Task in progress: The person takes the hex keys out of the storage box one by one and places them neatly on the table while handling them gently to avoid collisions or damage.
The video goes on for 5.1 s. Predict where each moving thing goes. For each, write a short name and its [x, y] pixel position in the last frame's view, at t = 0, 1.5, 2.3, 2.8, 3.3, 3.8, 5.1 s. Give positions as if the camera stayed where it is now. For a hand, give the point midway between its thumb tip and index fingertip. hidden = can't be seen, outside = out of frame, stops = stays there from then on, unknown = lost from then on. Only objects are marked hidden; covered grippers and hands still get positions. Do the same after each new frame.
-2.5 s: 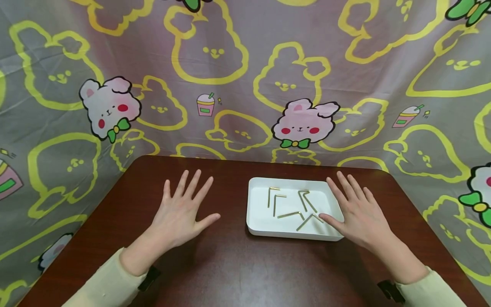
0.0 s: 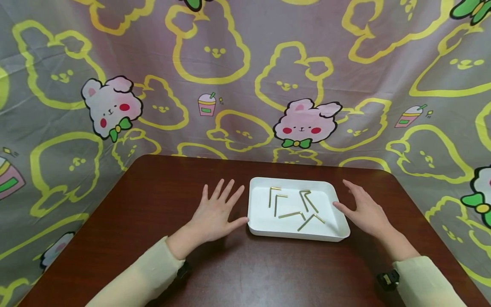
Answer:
right hand: [340, 192] [334, 208] stops

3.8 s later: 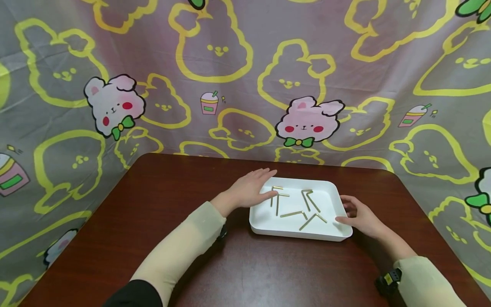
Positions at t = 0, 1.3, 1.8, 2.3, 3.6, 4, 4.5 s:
left hand: [276, 182] [275, 187] [276, 189] [275, 191] stops

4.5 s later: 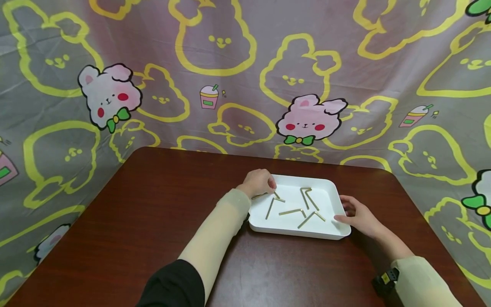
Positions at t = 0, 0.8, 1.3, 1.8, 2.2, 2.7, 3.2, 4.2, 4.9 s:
gold L-shaped hex key: [270, 192] [269, 193] [267, 194] [266, 195] [265, 201] [264, 200] [268, 198] [266, 191] [233, 181]
left hand: [275, 191] [274, 194] [272, 194] [271, 194] [270, 198] [271, 193] [276, 191] [274, 183] [239, 172]

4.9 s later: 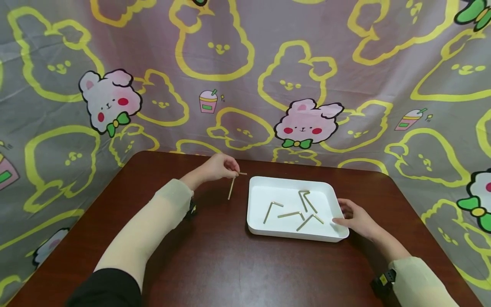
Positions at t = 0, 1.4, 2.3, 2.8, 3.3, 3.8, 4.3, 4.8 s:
gold L-shaped hex key: [232, 183] [188, 198] stops
left hand: [238, 175] [190, 188] [189, 190] [190, 190] [190, 190] [206, 181] [246, 185] [272, 180]

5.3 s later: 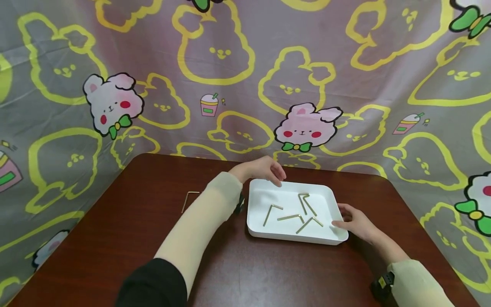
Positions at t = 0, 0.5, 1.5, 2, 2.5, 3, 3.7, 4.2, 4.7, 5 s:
gold L-shaped hex key: [269, 213] [269, 213] [268, 214] [266, 216] [267, 215] [268, 214] [270, 214] [273, 212] [270, 208] [263, 203]
left hand: [283, 183] [284, 197] [274, 209] [274, 209] [275, 209] [276, 206] [278, 204] [281, 201] [278, 198] [271, 195]

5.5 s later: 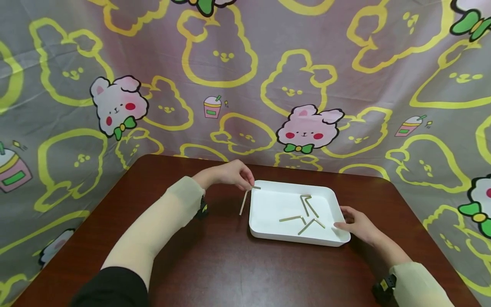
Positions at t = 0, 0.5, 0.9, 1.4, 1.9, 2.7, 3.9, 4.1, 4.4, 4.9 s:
gold L-shaped hex key: [245, 199] [225, 194] [216, 193] [208, 197] [207, 200] [205, 200] [206, 200] [206, 200] [206, 200] hidden
left hand: [251, 189] [230, 185] [219, 184] [211, 189] [210, 192] [210, 193] [221, 186] [230, 183] [244, 177] [266, 172]

